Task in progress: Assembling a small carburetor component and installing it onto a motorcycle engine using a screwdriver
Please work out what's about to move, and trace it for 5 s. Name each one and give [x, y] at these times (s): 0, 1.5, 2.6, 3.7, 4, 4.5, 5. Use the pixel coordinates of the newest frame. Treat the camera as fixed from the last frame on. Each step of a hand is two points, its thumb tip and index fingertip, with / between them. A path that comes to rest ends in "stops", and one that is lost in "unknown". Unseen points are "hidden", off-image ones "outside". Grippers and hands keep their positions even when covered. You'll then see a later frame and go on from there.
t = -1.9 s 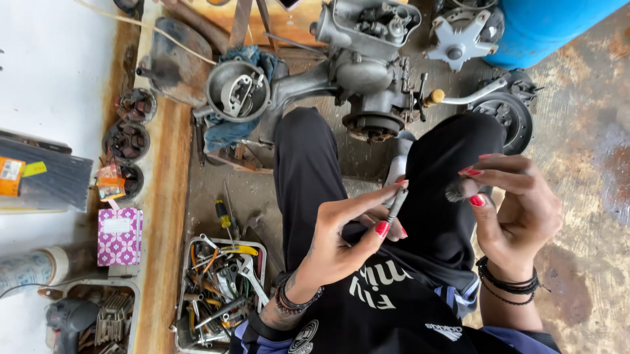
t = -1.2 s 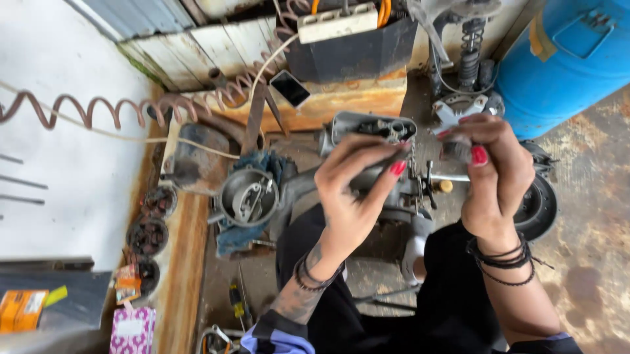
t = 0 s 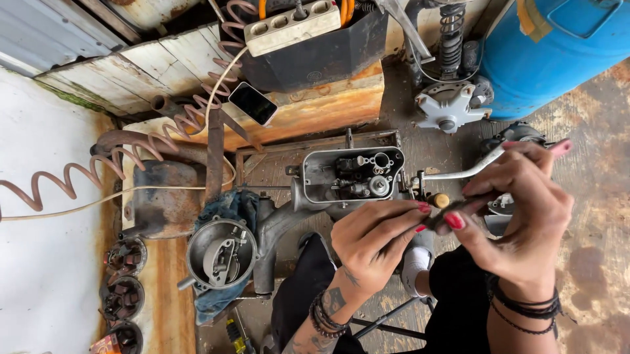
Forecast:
small metal rod with spring: [423, 220] [431, 254] [438, 225] [430, 226] [422, 225] [450, 225] [451, 225]
small brush with red handle: [477, 202] [490, 214] [534, 236] [511, 239] [499, 241] [533, 230] [560, 222]
left hand: [422, 223]/[425, 213] [426, 243]/[426, 210] [410, 231]/[388, 224] [425, 233]/[406, 228] [414, 230]/[397, 227] [451, 241]/[440, 226] [437, 234]/[427, 212]
right hand: [454, 213]/[470, 201] [479, 227]/[499, 194] [463, 226]/[469, 225] [448, 221]/[448, 221] [443, 221]/[440, 222] [461, 219]/[472, 203] [483, 216]/[491, 219]

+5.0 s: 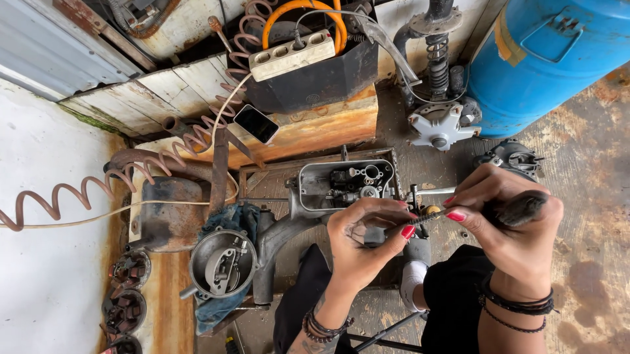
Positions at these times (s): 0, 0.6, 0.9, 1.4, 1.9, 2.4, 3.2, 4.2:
small metal rod with spring: [425, 218] [417, 208] [377, 209] [415, 211] [425, 224] [395, 209] [373, 209] [359, 207]
small brush with red handle: [514, 211] [475, 199] [441, 217] [504, 206] [490, 195] [460, 213] [440, 222] [484, 257]
left hand: [414, 227]/[405, 208] [419, 226]/[408, 193] [383, 214]/[360, 175] [400, 218]/[388, 206] [428, 261]/[416, 192] [407, 231]/[379, 170] [376, 218]/[358, 178] [368, 209]/[343, 172]
right hand: [450, 208]/[460, 212] [433, 207]/[432, 198] [401, 245]/[404, 223] [446, 204]/[455, 205] [434, 196]/[443, 205] [413, 227]/[420, 229] [389, 234]/[408, 236] [475, 258]/[456, 282]

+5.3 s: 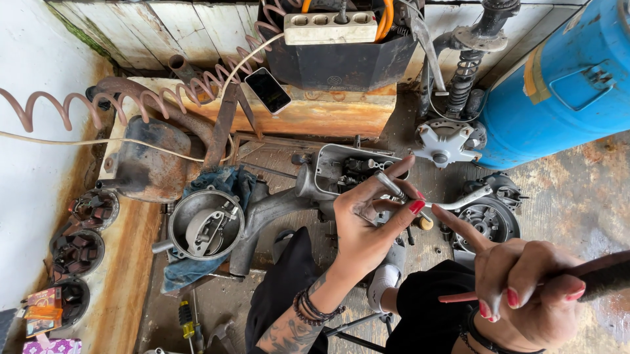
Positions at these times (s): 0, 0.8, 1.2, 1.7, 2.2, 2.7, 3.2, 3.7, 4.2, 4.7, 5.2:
small metal rod with spring: [400, 193] [404, 210] [403, 214] [404, 218] [399, 211] [399, 208] [399, 210] [404, 225] [407, 219] [415, 229] [414, 234]
small brush with red handle: [566, 280] [561, 286] [560, 285] [558, 268] [555, 285] [556, 281] [560, 287] [559, 277] [551, 240] [517, 247] [519, 248]
left hand: [422, 203]/[410, 160] [430, 211]/[421, 182] [426, 211]/[423, 187] [422, 209]/[426, 194] [424, 213]/[415, 193] [425, 215]/[417, 183] [428, 215]/[416, 187] [426, 215]/[428, 202] [435, 223]/[424, 207] [436, 227]/[437, 219] [438, 231]/[436, 215]
right hand: [579, 281]/[518, 301] [579, 289]/[516, 311] [574, 287]/[517, 310] [581, 265]/[531, 300] [570, 290]/[511, 317] [572, 280]/[521, 314] [577, 289]/[524, 317] [588, 271]/[534, 306] [509, 223]/[495, 219] [456, 229]/[457, 215] [447, 223]/[453, 216]

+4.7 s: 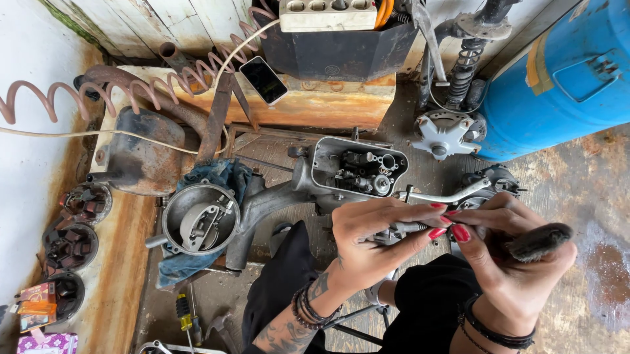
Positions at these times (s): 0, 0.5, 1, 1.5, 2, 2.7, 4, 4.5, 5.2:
small metal rod with spring: [415, 227] [414, 231] [413, 210] [467, 209] [462, 203] [450, 217] [438, 216] stops
small brush with red handle: [522, 246] [524, 246] [509, 235] [576, 237] [522, 215] [543, 230] [482, 212] [468, 224] [470, 222]
left hand: [438, 226]/[439, 218] [440, 229]/[439, 213] [427, 217]/[418, 179] [442, 218]/[437, 200] [447, 233]/[452, 197] [441, 225]/[450, 207] [440, 223]/[428, 224] [436, 225]/[428, 221] [439, 226]/[431, 218]
right hand: [459, 226]/[459, 212] [449, 220]/[455, 213] [445, 221]/[449, 220] [524, 207]/[523, 221] [549, 224]/[486, 173] [496, 197]/[497, 202] [483, 213]/[499, 208] [463, 231]/[484, 224] [464, 228]/[484, 224]

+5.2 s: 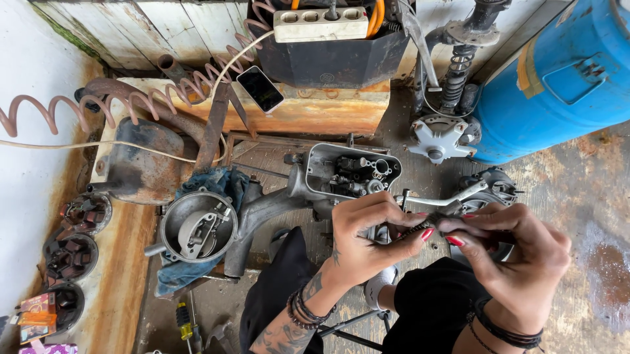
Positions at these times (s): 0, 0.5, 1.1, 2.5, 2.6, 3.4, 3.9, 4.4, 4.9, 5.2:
small brush with red handle: [461, 226] [478, 220] [467, 226] [501, 219] [512, 207] [481, 229] [483, 236] [481, 239] [494, 239] [491, 241]
left hand: [429, 230]/[421, 223] [431, 228]/[425, 225] [425, 229]/[415, 228] [428, 226]/[423, 224] [426, 227]/[425, 217] [428, 231]/[437, 217] [434, 236]/[436, 223] [430, 231]/[430, 219] stops
right hand: [455, 231]/[475, 227] [468, 218]/[494, 220] [453, 232]/[475, 225] [488, 221]/[503, 219] [522, 206]/[531, 203] [480, 234]/[481, 220] [478, 240]/[486, 224] [467, 232]/[473, 225] [479, 238]/[489, 226] [477, 239]/[484, 226]

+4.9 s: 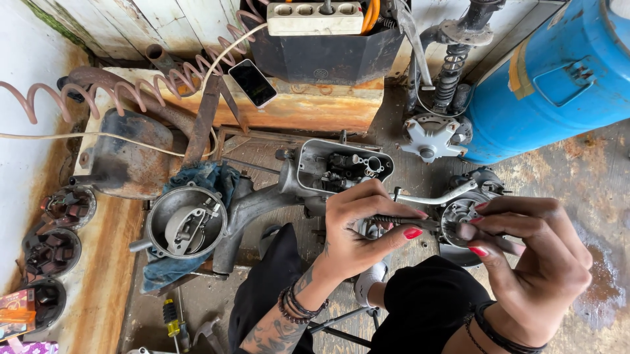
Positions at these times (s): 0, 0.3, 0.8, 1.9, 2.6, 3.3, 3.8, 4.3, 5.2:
small metal rod with spring: [406, 221] [406, 224] [411, 226] [410, 226] [412, 228] [413, 229] [414, 230] [410, 235] [422, 208]
small brush with red handle: [486, 239] [483, 241] [486, 240] [483, 244] [483, 243] [477, 251] [476, 248] [472, 228] [472, 223]
left hand: [421, 227]/[420, 213] [422, 231]/[420, 215] [424, 232]/[421, 215] [423, 229]/[420, 217] [422, 230]/[423, 219] [424, 231]/[424, 219] [425, 232]/[426, 220] [427, 245]/[424, 232] [411, 212]/[426, 200]
right hand: [472, 238]/[481, 226] [470, 239]/[476, 226] [469, 239]/[479, 227] [460, 236]/[481, 229] [462, 234]/[481, 227] [463, 250]/[475, 238] [468, 245]/[481, 235] [460, 232]/[482, 218] [466, 220]/[479, 215]

